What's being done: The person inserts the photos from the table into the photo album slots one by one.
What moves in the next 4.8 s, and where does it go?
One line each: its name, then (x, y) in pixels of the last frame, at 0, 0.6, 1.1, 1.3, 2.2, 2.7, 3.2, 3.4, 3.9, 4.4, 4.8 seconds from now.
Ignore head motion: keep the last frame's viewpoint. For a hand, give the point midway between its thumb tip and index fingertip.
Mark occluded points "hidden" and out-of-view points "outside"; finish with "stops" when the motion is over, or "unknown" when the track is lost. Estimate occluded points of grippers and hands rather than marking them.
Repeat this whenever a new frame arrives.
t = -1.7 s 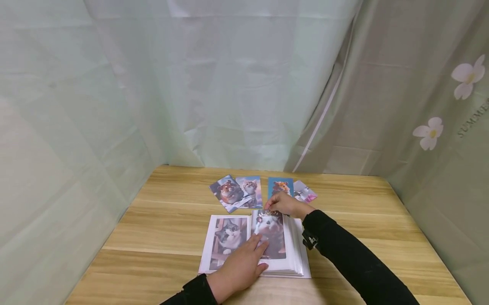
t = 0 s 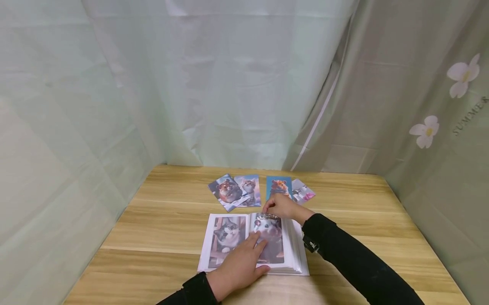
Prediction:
white cat photo: (268, 239) (268, 239) (268, 238) (266, 235) (250, 221) hidden hidden hidden hidden hidden hidden
right hand: (257, 213) (258, 213) (266, 205) (271, 201) (282, 200) (286, 199) (291, 197) (295, 193) (299, 184) (295, 197) (295, 194)

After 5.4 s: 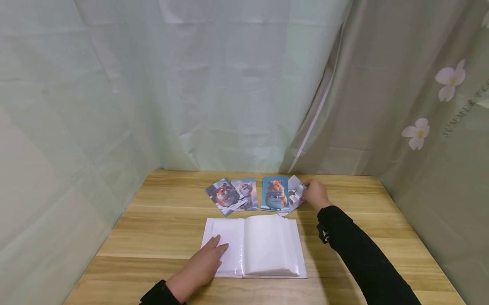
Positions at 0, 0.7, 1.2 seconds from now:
pale gray and pink photo: (295, 193) (304, 180) hidden
right hand: (297, 190) (312, 170) unknown

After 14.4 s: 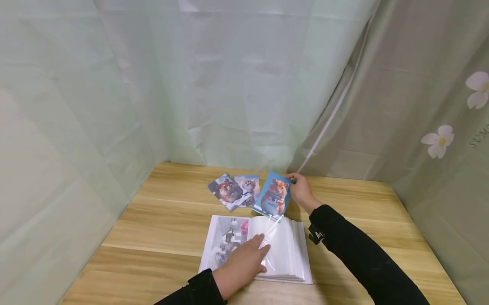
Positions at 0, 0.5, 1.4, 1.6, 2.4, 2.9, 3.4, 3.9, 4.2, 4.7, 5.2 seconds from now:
blue photo of an orange hamster: (273, 197) (270, 199) (268, 200) (269, 203) (269, 216) (271, 224) (271, 232) (270, 232) (271, 233) (270, 235) (270, 238)
right hand: (281, 182) (274, 179) (267, 181) (268, 184) (267, 197) (267, 205) (268, 212) (264, 208) (260, 209) (261, 211) (261, 213)

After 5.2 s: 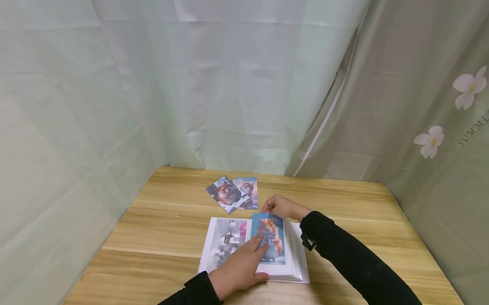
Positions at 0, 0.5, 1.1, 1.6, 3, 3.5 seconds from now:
left hand: (261, 262) (261, 262) (262, 262) (261, 258) (210, 250) unknown

